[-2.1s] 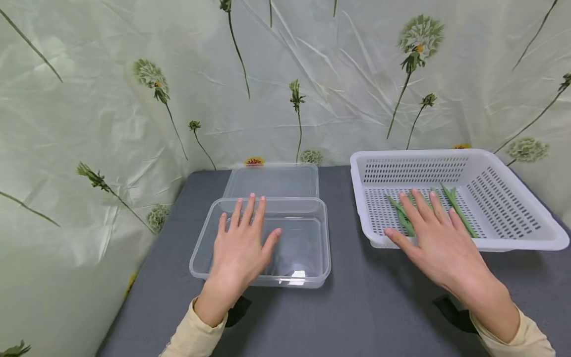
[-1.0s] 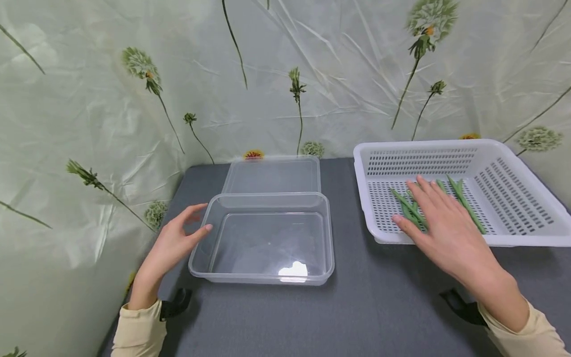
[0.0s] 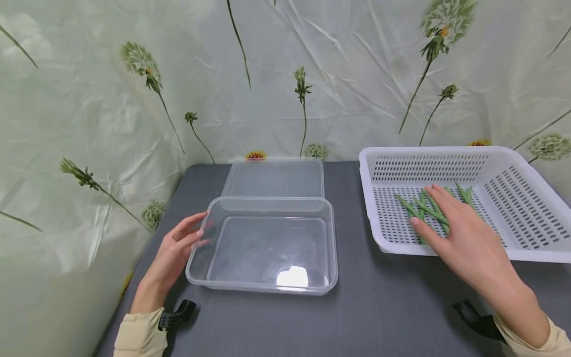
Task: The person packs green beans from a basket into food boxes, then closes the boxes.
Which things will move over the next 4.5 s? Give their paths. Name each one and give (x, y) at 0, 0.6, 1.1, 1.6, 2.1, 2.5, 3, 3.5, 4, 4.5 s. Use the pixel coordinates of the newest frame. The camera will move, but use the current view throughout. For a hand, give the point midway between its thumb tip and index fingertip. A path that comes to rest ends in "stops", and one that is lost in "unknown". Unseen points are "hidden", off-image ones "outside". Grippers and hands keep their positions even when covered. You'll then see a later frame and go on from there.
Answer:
green bean: (434, 214) (434, 214) (434, 214) (434, 214) (434, 214) (434, 214) (447, 229) (446, 220) (444, 210) (440, 197)
right hand: (419, 205) (440, 194) (446, 189) (446, 189) (437, 198) (434, 207) (434, 215) (434, 208) (432, 191) (429, 177)

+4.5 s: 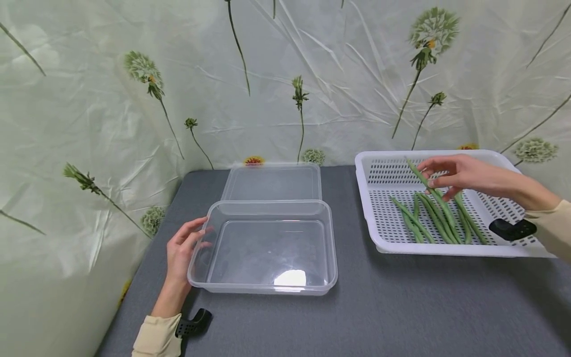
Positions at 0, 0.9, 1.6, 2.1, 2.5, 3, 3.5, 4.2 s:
green bean: (434, 192) (379, 187) (337, 206) (296, 228) (290, 237) (282, 253) stops
right hand: (422, 178) (372, 174) (333, 192) (287, 217) (280, 228) (280, 224) (284, 221) (305, 221)

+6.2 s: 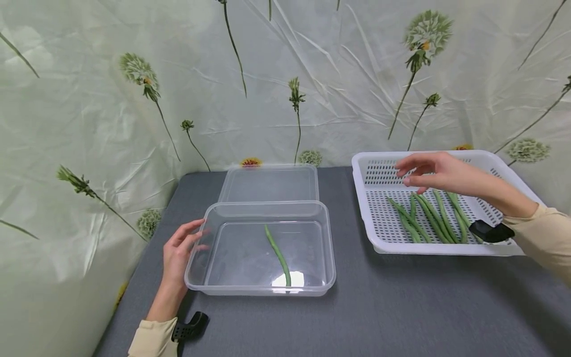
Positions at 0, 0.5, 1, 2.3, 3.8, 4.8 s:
green bean: (410, 219) (410, 219) (410, 219) (414, 203) (412, 182) (368, 201)
right hand: (401, 177) (401, 192) (401, 207) (402, 189) (407, 165) (365, 187)

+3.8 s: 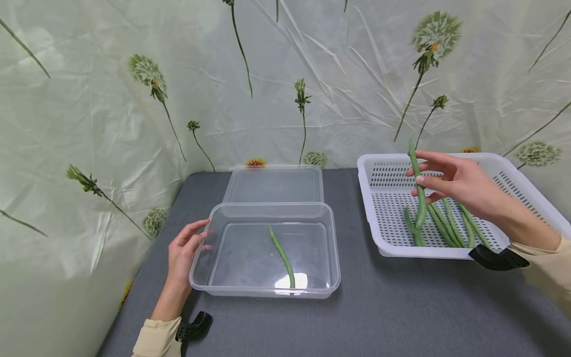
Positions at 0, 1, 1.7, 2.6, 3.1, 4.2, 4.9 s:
green bean: (419, 184) (374, 203) (333, 222) (295, 236) (290, 242) (289, 248) (289, 248)
right hand: (414, 167) (372, 189) (329, 208) (285, 221) (282, 226) (296, 231) (349, 214)

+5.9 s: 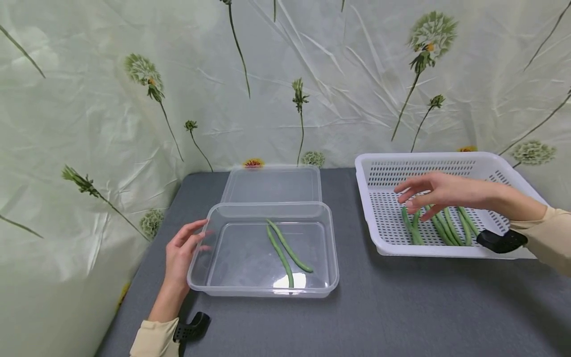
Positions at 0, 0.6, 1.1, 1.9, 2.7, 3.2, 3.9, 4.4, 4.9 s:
green bean: (415, 234) (415, 234) (413, 231) (410, 210) (416, 191) (402, 180) (357, 201) (313, 216) (288, 247)
right hand: (402, 200) (414, 218) (406, 221) (399, 195) (403, 170) (396, 163) (353, 194) (309, 210) (275, 239)

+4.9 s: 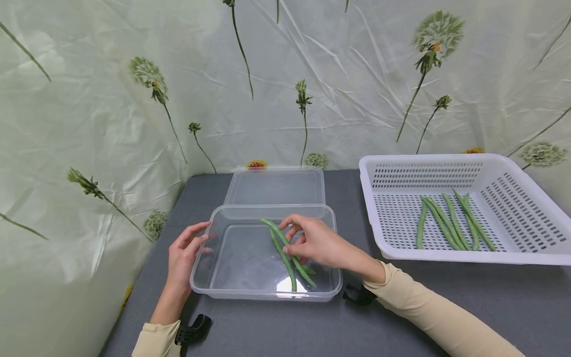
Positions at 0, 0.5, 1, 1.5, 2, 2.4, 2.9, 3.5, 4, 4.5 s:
green bean: (290, 250) (291, 249) (267, 269) stops
right hand: (277, 242) (279, 242) (280, 240) (281, 234) (292, 233) (306, 233) (330, 233) (381, 207) (404, 191) (420, 178)

